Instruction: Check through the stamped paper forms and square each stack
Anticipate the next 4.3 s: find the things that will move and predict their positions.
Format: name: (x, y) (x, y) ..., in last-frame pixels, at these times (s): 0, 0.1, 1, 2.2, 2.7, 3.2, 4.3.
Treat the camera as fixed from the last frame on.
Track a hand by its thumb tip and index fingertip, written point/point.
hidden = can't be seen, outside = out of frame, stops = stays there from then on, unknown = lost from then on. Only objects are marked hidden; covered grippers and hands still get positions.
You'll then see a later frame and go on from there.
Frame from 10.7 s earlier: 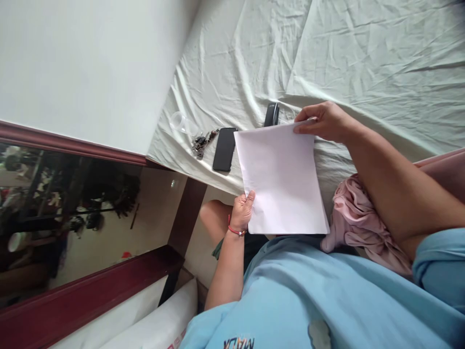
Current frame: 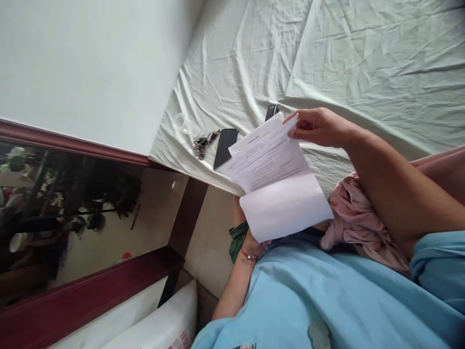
stack of white stamped paper forms: (278, 180) (278, 179) (274, 179) (284, 179) (286, 178) (283, 178) (281, 189)
right hand: (288, 137)/(286, 133) (290, 134)/(294, 133) (307, 169)/(286, 155) (286, 124)/(285, 106) (284, 141)/(287, 137) (281, 142)/(281, 139) (293, 134)/(302, 142)

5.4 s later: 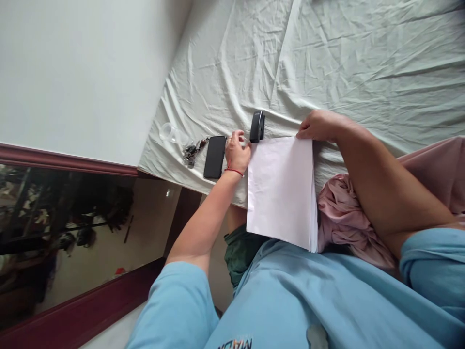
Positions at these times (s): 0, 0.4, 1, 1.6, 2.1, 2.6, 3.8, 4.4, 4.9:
stack of white stamped paper forms: (282, 192) (284, 192) (289, 192) (291, 193) (292, 195) (291, 194) (297, 205) (287, 196) (289, 198)
left hand: (246, 144)/(248, 136) (245, 149)/(258, 132) (245, 152)/(258, 133) (238, 149)/(242, 128) (223, 154)/(207, 145) (223, 155)/(205, 143) (228, 174)/(229, 175) (207, 171)/(207, 169) (216, 167)/(208, 161)

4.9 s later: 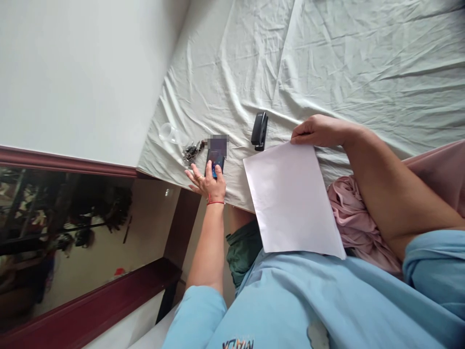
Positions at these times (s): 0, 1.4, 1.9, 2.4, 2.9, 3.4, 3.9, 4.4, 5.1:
stack of white stamped paper forms: (292, 200) (292, 200) (286, 195) (282, 193) (281, 190) (281, 192) (281, 191) (283, 192) (285, 192)
left hand: (217, 168)/(210, 162) (210, 169)/(199, 163) (230, 187)/(242, 187) (246, 188)/(247, 192) (244, 188)/(245, 189) (244, 187)/(238, 181) (243, 188)/(236, 180) (252, 196)/(244, 183) (255, 196)/(256, 195)
right hand: (290, 145)/(296, 148) (290, 145)/(295, 148) (289, 140)/(294, 144) (286, 140)/(291, 143) (281, 138)/(280, 138) (294, 159)/(289, 157) (292, 162)/(271, 159) (319, 187)/(291, 188) (287, 131)/(281, 123)

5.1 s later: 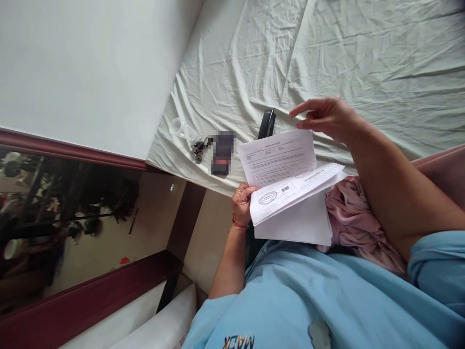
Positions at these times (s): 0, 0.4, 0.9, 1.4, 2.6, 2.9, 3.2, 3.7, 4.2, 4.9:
left hand: (260, 192)/(260, 191) (258, 191)/(260, 190) (257, 192)/(259, 189) (256, 188)/(246, 180) (256, 193)/(260, 190) stops
right hand: (294, 127)/(288, 120) (291, 138)/(294, 137) (290, 140)/(296, 139) (306, 156)/(305, 154) (290, 133)/(290, 134) (288, 134)/(292, 137) (286, 137)/(293, 139) (285, 134)/(286, 140) (286, 134)/(287, 139) (286, 141)/(294, 143)

